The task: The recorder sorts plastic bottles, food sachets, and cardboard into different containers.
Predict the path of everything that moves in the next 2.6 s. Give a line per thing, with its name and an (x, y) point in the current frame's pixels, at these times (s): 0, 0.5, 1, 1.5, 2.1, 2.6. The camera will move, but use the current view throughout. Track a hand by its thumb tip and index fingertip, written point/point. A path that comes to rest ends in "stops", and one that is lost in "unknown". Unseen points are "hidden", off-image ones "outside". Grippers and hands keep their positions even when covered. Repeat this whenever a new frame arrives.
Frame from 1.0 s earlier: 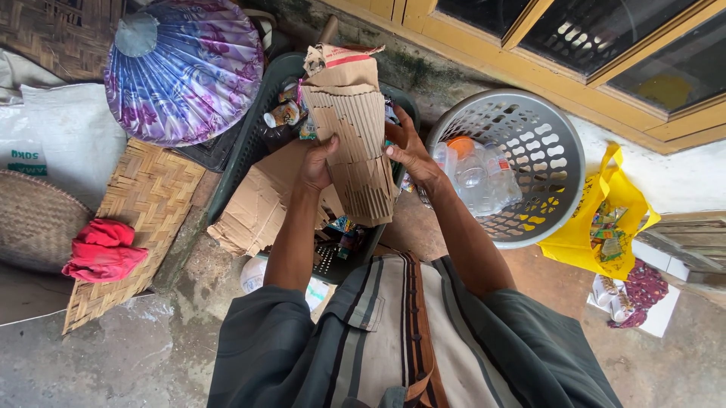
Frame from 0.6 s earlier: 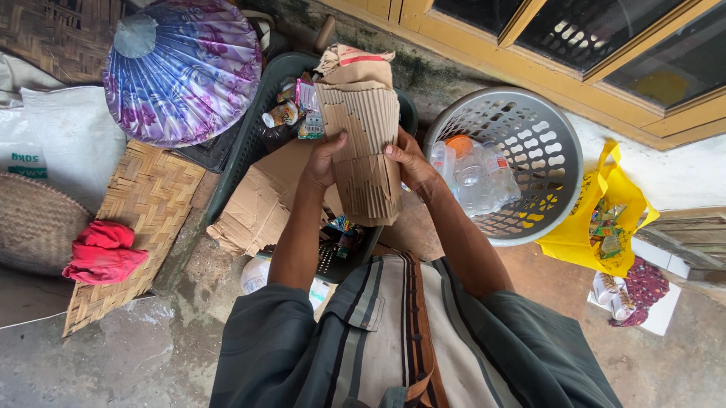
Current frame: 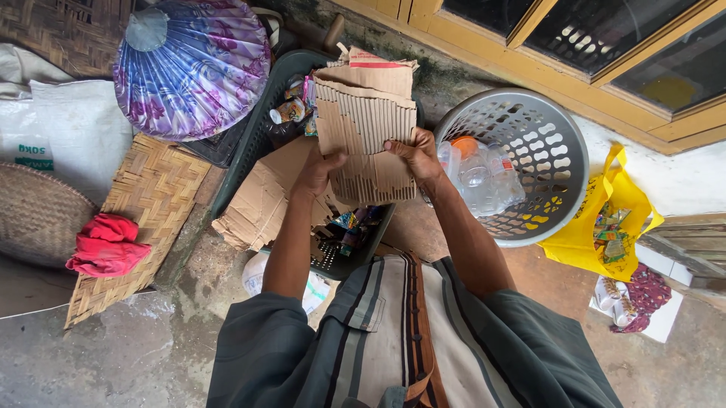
torn corrugated cardboard piece: (365, 130) (375, 135) (395, 124) (373, 124) (368, 133) (356, 146)
left hand: (343, 154)/(339, 134) (348, 144)/(343, 138) (359, 157)/(329, 134) (383, 168)/(374, 146) (373, 164)/(373, 155) (351, 152)/(343, 135)
right hand: (385, 145)/(387, 137) (394, 139)/(395, 137) (405, 134)/(408, 132) (378, 142)/(372, 139) (372, 159)/(373, 156) (373, 174)/(389, 178)

